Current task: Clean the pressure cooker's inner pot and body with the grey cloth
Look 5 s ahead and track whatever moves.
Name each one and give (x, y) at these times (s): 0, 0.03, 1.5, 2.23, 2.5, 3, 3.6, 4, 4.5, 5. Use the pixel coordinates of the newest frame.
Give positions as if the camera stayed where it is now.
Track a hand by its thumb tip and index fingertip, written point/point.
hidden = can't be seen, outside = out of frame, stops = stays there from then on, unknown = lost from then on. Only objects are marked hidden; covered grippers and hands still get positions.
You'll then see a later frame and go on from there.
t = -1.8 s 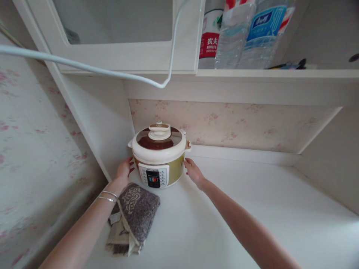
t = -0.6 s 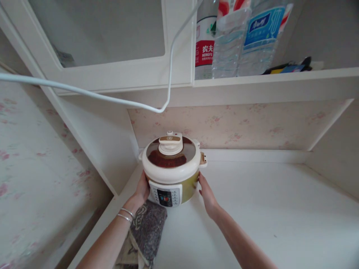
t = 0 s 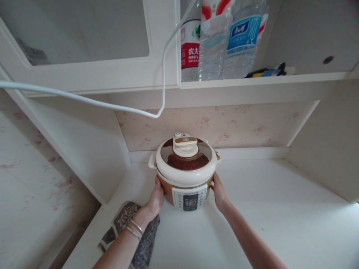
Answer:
gold and cream pressure cooker body: (186, 188) (187, 188) (202, 178) stops
brown and cream cooker lid: (186, 158) (187, 158) (204, 151) stops
grey patterned cloth: (130, 233) (130, 233) (130, 233) (130, 233) (130, 233) (132, 247) (218, 242) (261, 230) (258, 226) (258, 226)
left hand: (159, 176)/(167, 170) (160, 175)/(168, 170) (181, 215)/(182, 208) unknown

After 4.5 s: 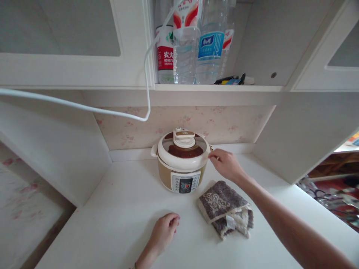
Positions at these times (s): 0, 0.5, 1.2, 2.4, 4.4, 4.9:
brown and cream cooker lid: (184, 148) (182, 149) (183, 147) (178, 145) hidden (231, 171)
left hand: (178, 218)/(181, 221) (176, 219)/(180, 224) (175, 211)/(178, 219) (172, 211)/(177, 217) (174, 212)/(178, 215) (175, 213)/(179, 215)
right hand: (212, 157)/(207, 158) (171, 135)/(178, 134) (175, 134)/(178, 133) (163, 132)/(167, 130) unknown

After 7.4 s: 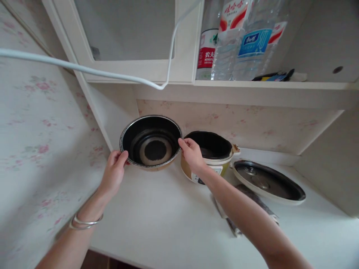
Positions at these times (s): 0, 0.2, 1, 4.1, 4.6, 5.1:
black-lined inner pot: (151, 143) (149, 163) (161, 175) stops
grey patterned cloth: (247, 208) (247, 208) (247, 208) hidden (168, 171) (172, 160)
right hand: (180, 138)/(182, 146) (173, 157)/(177, 164) (196, 182)/(194, 186) (179, 176)/(178, 175) (179, 177)/(181, 175) (177, 177)/(178, 179)

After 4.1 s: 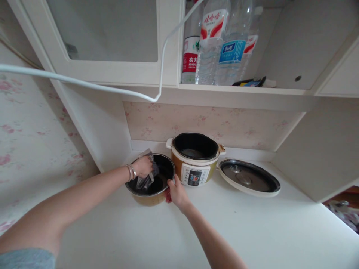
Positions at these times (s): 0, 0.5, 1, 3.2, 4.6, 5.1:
grey patterned cloth: hidden (157, 176) (161, 164) (162, 171) (154, 170) (154, 183)
right hand: (168, 180)/(167, 179) (168, 181)/(170, 178) (166, 181)/(167, 183) (165, 181)/(166, 185) (169, 180)/(172, 184) (168, 184)/(171, 188)

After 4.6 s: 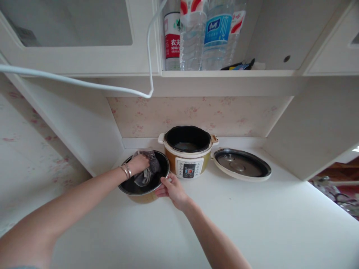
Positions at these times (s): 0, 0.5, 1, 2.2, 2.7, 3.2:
grey patterned cloth: (147, 167) (146, 181) (155, 164) (148, 167) (142, 177) (154, 161)
left hand: (149, 167)/(149, 169) (155, 181)/(155, 180) (160, 163)/(160, 160) (148, 165)/(149, 166) (144, 177)/(141, 180) (159, 159)/(161, 160)
right hand: (162, 176)/(166, 179) (161, 180)/(165, 183) (158, 182)/(162, 186) (160, 180)/(163, 185) (157, 182)/(160, 185) (157, 182)/(159, 186)

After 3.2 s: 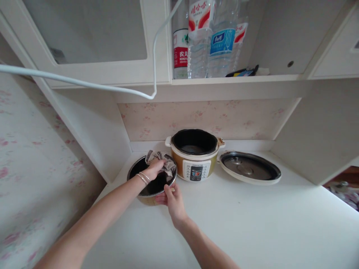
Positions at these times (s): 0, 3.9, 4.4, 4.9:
grey patterned cloth: (162, 163) hidden hidden (201, 176)
right hand: (166, 183)/(168, 187) (163, 183)/(165, 188) (175, 182)/(176, 184) (205, 178)/(208, 172)

